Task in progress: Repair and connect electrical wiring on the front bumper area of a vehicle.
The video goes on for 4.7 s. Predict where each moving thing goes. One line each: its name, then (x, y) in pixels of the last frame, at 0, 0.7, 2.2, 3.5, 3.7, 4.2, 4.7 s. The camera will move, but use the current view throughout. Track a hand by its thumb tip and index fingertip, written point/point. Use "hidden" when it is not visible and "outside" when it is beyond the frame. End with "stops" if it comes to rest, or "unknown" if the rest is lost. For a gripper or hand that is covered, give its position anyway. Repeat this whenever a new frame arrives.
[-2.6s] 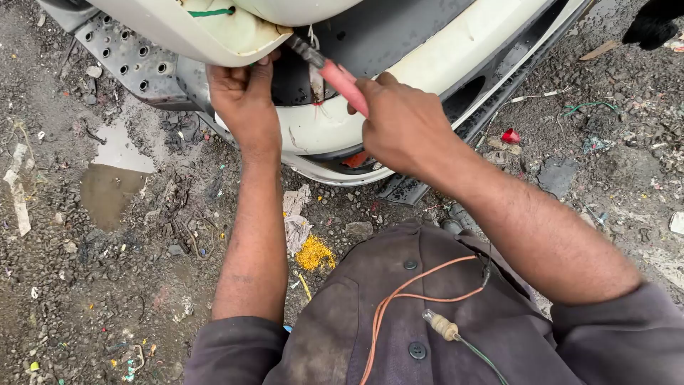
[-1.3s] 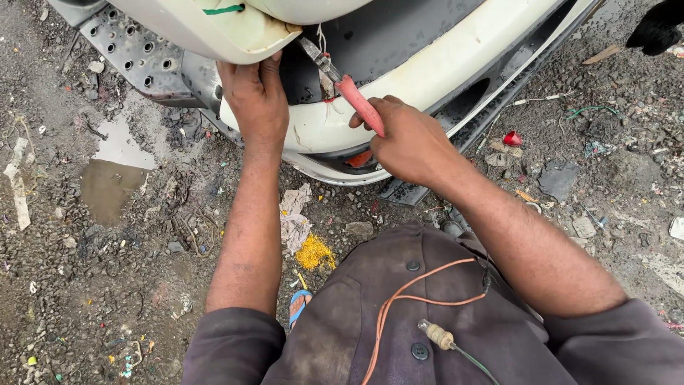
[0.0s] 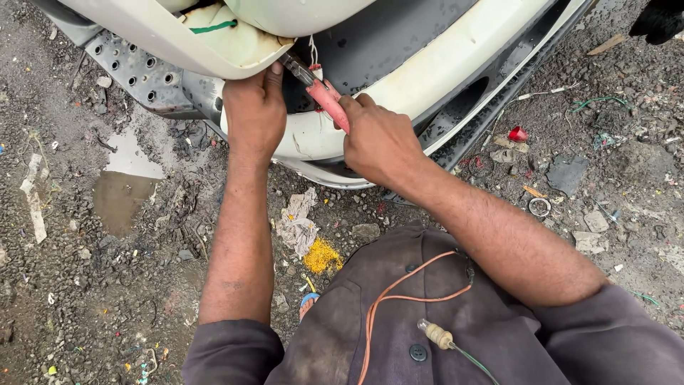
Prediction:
pliers with pink-red handles: (318, 92) (327, 111) (334, 116) (333, 114) (336, 114) (345, 116) (342, 126)
left hand: (278, 62)/(277, 53) (281, 58)/(261, 40) (273, 72)/(268, 66) (266, 73)/(270, 69) (268, 78)/(271, 70) (285, 78)/(289, 82) (283, 69)/(278, 50)
right hand: (356, 132)/(345, 102) (357, 152)/(327, 139) (368, 159)/(337, 147) (366, 159)/(338, 149) (374, 155)/(340, 144) (375, 160)/(345, 146) (354, 170)/(340, 148)

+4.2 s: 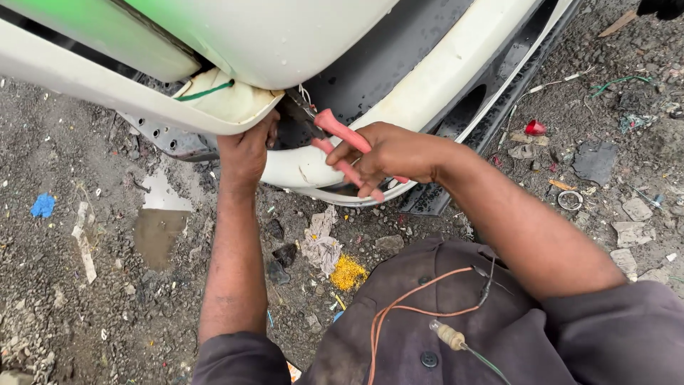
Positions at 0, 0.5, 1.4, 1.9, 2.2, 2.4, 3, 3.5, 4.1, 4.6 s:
pliers with pink-red handles: (330, 137) (329, 146) (328, 142) (339, 133) (346, 125) (343, 128) (349, 126) (334, 147) (326, 146) (330, 157)
left hand: (269, 109)/(274, 112) (265, 102)/(257, 86) (274, 99)/(272, 81) (282, 99)/(276, 89) (299, 108)/(276, 85) (281, 102)/(277, 79) (295, 111)/(275, 112) (268, 108)/(272, 95) (267, 120)/(267, 94) (268, 113)/(267, 103)
right hand: (365, 175)/(336, 165) (347, 187)/(332, 166) (357, 191)/(339, 176) (376, 172)/(366, 151) (388, 158)/(374, 129) (385, 161)/(370, 131) (391, 158)/(377, 130) (370, 197)/(348, 172) (369, 192)/(351, 176) (358, 201)/(345, 193)

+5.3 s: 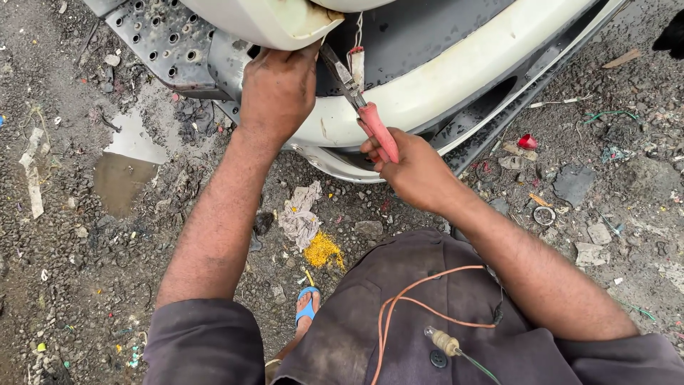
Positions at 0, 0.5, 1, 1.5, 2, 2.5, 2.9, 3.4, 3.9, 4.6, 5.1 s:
pliers with pink-red handles: (366, 112) (365, 111) (366, 109) (371, 109) (375, 102) (379, 100) (384, 99) (389, 100) (370, 107) (363, 123) (357, 99)
left hand: (311, 58)/(318, 33) (307, 58)/(318, 36) (311, 56)/(321, 37) (315, 52)/(313, 54) (314, 50)/(314, 55) (322, 60)/(313, 54) (345, 68)/(322, 54) (309, 61)/(307, 60) (311, 70)/(314, 49) (306, 63)/(305, 61) (300, 77)/(312, 49)
right hand: (383, 168)/(368, 147) (381, 166)/(369, 146) (387, 168)/(372, 148) (394, 160)/(375, 144) (405, 146)/(390, 133) (411, 141)/(401, 117) (417, 138)/(408, 110) (414, 154)/(397, 139) (401, 161)/(382, 139) (384, 177)/(359, 152) (381, 154)/(356, 125)

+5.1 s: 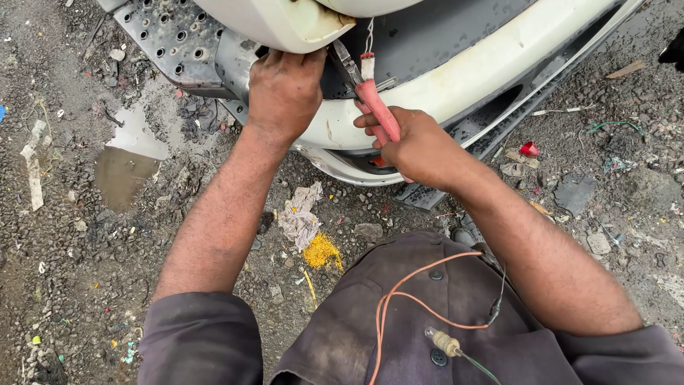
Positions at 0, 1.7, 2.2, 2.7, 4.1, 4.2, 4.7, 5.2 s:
pliers with pink-red handles: (363, 93) (347, 75) (376, 106) (359, 96) (355, 92) (355, 95) (367, 103) (376, 118)
right hand: (385, 149)/(361, 120) (364, 125)/(350, 117) (412, 139)/(378, 131) (385, 149)/(362, 133) (385, 142)/(368, 130) (382, 144)/(365, 133) (395, 137)/(370, 125) (404, 175)/(369, 145)

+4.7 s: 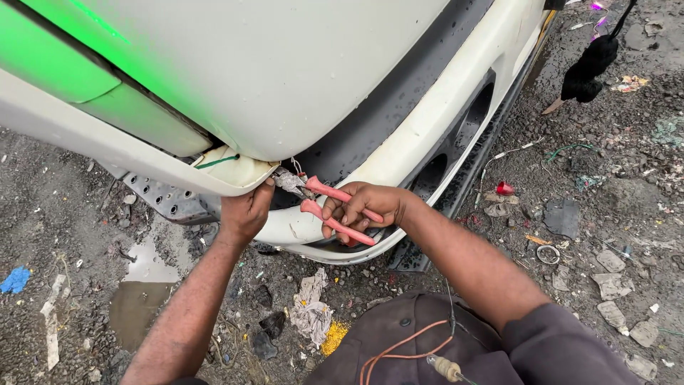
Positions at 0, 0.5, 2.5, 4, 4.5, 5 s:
pliers with pink-red handles: (321, 200) (328, 212) (168, 185) (179, 181) stops
test lamp with orange and black wire leads: (401, 354) (401, 354) (401, 354) outside (483, 322) (538, 255)
left hand: (269, 180)/(273, 167) (271, 185)/(274, 167) (160, 221)/(173, 222) (279, 256)/(286, 244) (296, 231)/(304, 224) (282, 213)/(280, 200)
right hand: (351, 221)/(327, 217) (363, 251)/(330, 233) unknown

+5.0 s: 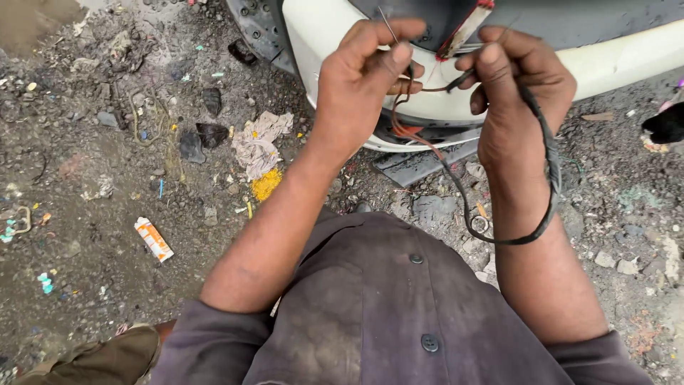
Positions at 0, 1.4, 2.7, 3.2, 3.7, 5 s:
test lamp with orange and black wire leads: (494, 240) (541, 212) (533, 219) (466, 255) (543, 228) (517, 231)
left hand: (407, 51)/(415, 28) outside outside (319, 78)/(312, 48) (429, 76)/(476, 49) (474, 39)/(472, 26)
right hand: (490, 45)/(488, 31) outside/(514, 7) outside (494, 317)/(445, 248) (591, 381)/(570, 305) (500, 39)/(528, 13)

